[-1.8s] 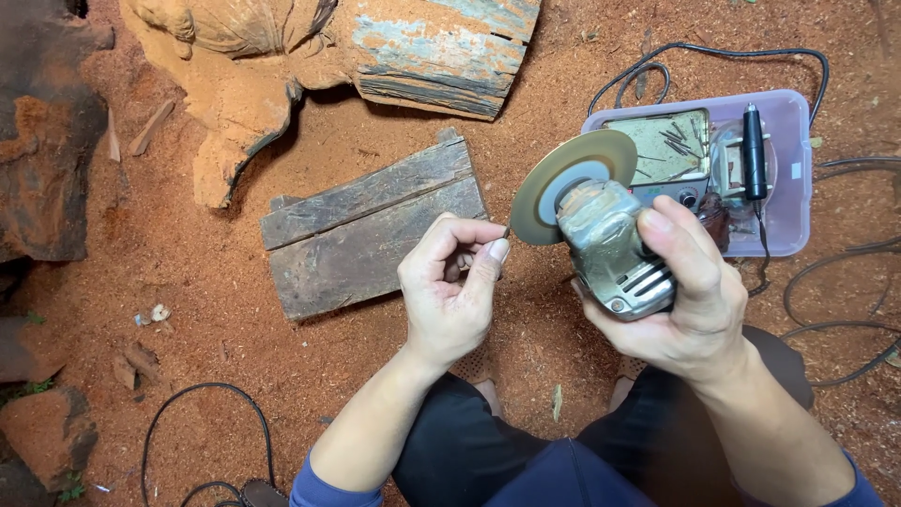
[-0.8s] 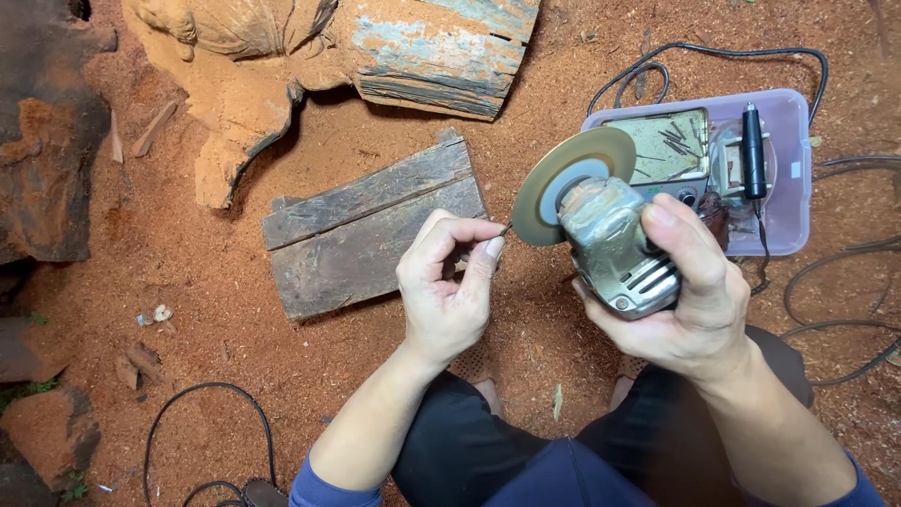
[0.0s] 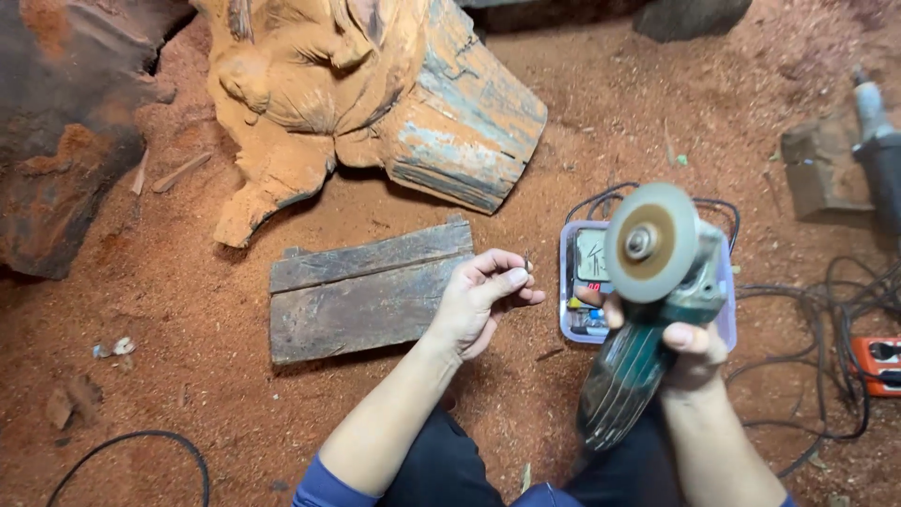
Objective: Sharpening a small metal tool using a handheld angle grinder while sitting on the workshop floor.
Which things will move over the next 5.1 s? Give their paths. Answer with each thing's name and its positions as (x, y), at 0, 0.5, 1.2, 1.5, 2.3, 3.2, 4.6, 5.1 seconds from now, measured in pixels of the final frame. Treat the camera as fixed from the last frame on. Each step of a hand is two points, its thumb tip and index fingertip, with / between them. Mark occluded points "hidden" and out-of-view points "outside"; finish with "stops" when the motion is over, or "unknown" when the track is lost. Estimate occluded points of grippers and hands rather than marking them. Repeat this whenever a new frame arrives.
green and silver angle grinder: (650, 313) (606, 336) (614, 337) (627, 338) (627, 335) (627, 335) (638, 331) (630, 329)
left hand: (519, 276)/(522, 267) (534, 279)/(534, 268) (537, 283)/(537, 270) (536, 280)/(534, 268) (537, 277)/(535, 265) (537, 277)/(535, 266) (533, 275)/(537, 270) (531, 272)/(535, 265)
right hand: (669, 337)/(683, 228) (622, 370)/(598, 271) (626, 342)/(606, 266) (630, 357)/(614, 300) (627, 364)/(609, 309) (628, 373)/(609, 316) (639, 382)/(617, 325) (638, 381)/(615, 326)

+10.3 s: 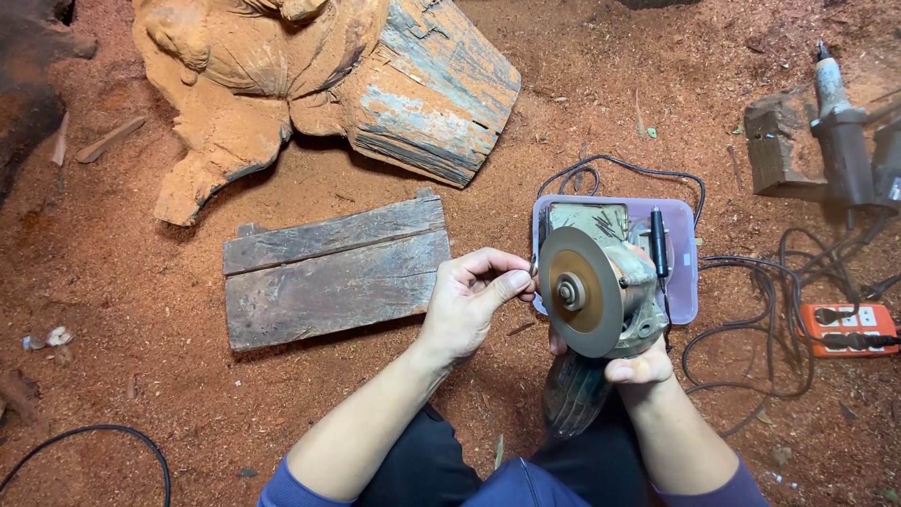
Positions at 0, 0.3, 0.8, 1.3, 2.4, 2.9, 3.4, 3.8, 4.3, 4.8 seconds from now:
green and silver angle grinder: (595, 330) (595, 329) (595, 330) (594, 330) (636, 313) (646, 298) (615, 276) (602, 279) stops
left hand: (527, 274)/(530, 267) (527, 273)/(531, 266) (527, 275)/(531, 267) (528, 275)/(530, 267) (518, 276)/(525, 275) (513, 287)/(519, 283) (511, 272)/(510, 264) (520, 270)/(521, 265) stops
right hand: (621, 382)/(589, 336) (623, 385)/(591, 337) (628, 385)/(594, 338) (628, 385)/(593, 339) (671, 355)/(612, 291) (622, 323)/(701, 231) (568, 318)/(662, 252) (560, 314)/(642, 255) (557, 317)/(635, 257) (555, 317)/(634, 256)

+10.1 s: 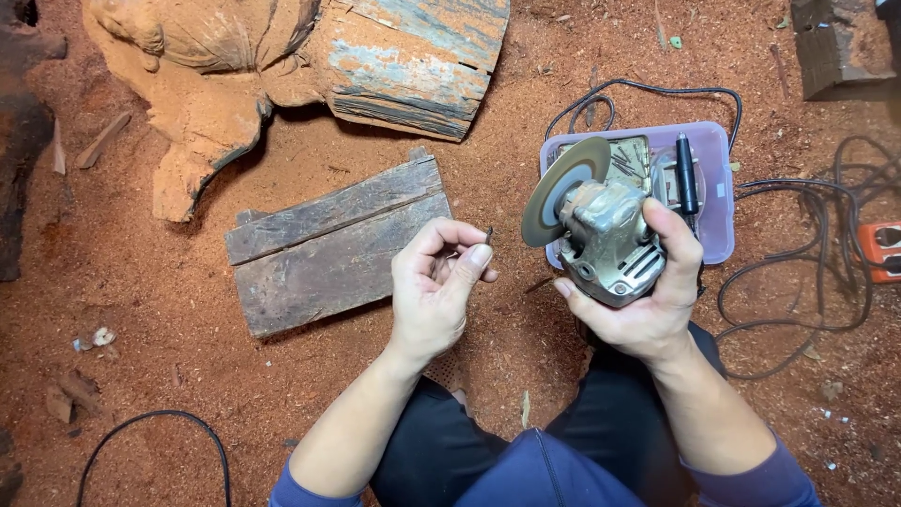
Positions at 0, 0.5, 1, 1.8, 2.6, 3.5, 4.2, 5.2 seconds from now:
green and silver angle grinder: (604, 235) (605, 236) (595, 241) (587, 243) (587, 244) (853, 279) (870, 351) (852, 342)
small metal carving bit: (489, 235) (488, 231) (494, 235) (498, 238) (498, 239) (497, 181) (546, 179) hidden
left hand: (482, 248)/(484, 238) (483, 245)/(484, 231) (487, 247)/(485, 236) (493, 249)/(492, 239) (489, 247)/(489, 238) (495, 185)/(496, 182) (541, 181)/(541, 179) (556, 205)/(550, 197)
right hand: (564, 282)/(653, 208) (562, 283)/(654, 210) (560, 284)/(648, 218) (554, 287)/(635, 220) (557, 289)/(636, 219) (842, 279)/outside outside outside

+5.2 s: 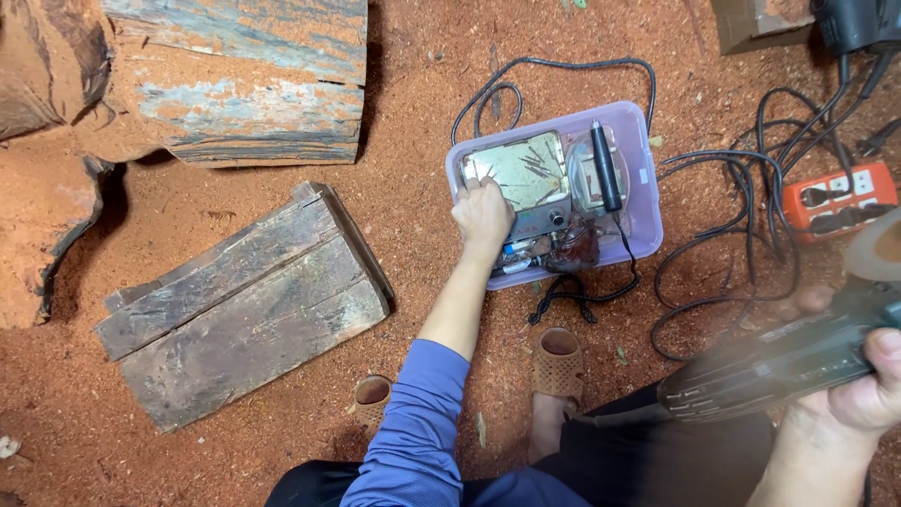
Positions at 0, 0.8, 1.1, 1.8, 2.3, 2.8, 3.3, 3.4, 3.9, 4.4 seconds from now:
green and silver angle grinder: (819, 345) (731, 309) (547, 379) (478, 357) (468, 357) stops
small metal carving bit: hidden (444, 240) (364, 414) (347, 395) (355, 384) stops
left hand: (495, 200)/(487, 193) (440, 255)/(440, 239) (368, 441)/(362, 421) (358, 417)/(342, 405) (362, 407)/(350, 394) stops
right hand: (881, 346)/(876, 262) (708, 309)/(875, 231) (509, 400)/(616, 334) (464, 392)/(516, 342) (457, 393)/(505, 342) (456, 394)/(500, 341) stops

